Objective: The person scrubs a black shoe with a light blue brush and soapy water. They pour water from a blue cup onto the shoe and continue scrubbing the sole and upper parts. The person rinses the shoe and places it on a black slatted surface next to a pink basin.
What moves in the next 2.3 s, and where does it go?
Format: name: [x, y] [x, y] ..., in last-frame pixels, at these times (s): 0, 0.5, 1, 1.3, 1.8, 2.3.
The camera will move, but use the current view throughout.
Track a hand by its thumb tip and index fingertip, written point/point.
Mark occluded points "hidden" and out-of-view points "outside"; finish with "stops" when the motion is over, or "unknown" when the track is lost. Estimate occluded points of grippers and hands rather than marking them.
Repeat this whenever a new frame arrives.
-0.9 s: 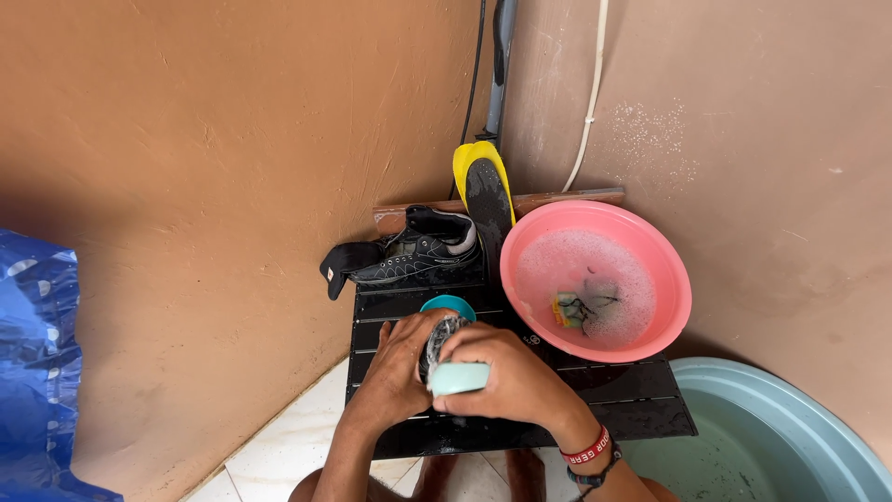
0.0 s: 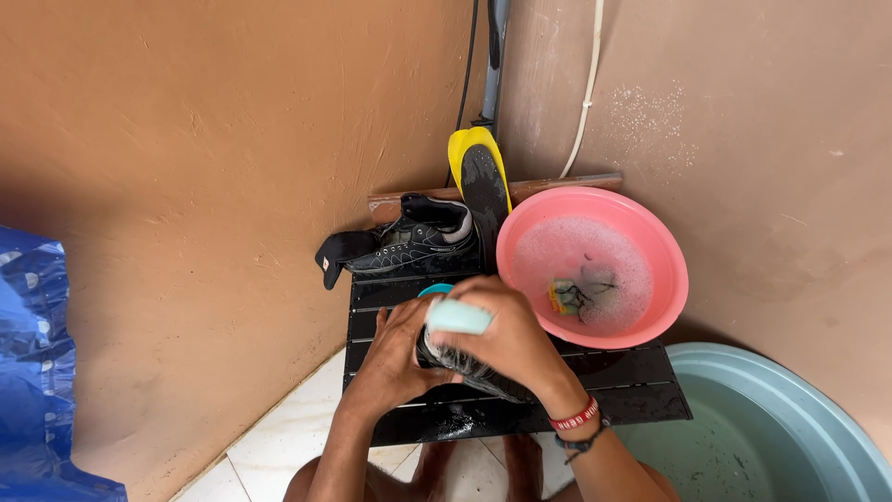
black shoe: [474, 371] [482, 360] [485, 372] [476, 356] [463, 361] [454, 372]
light blue scrub brush: [457, 317] [523, 298] [529, 298] [527, 297] [514, 297] [506, 305]
left hand: [459, 383]/[450, 297] [486, 367]/[450, 293] [487, 342]/[427, 296] [484, 326]/[431, 288] [456, 313]/[402, 305] [447, 324]/[404, 312]
right hand: [433, 343]/[447, 319] [506, 285]/[512, 291] [511, 282]/[524, 293] [507, 281]/[520, 294] [499, 283]/[509, 294] [488, 294]/[496, 298]

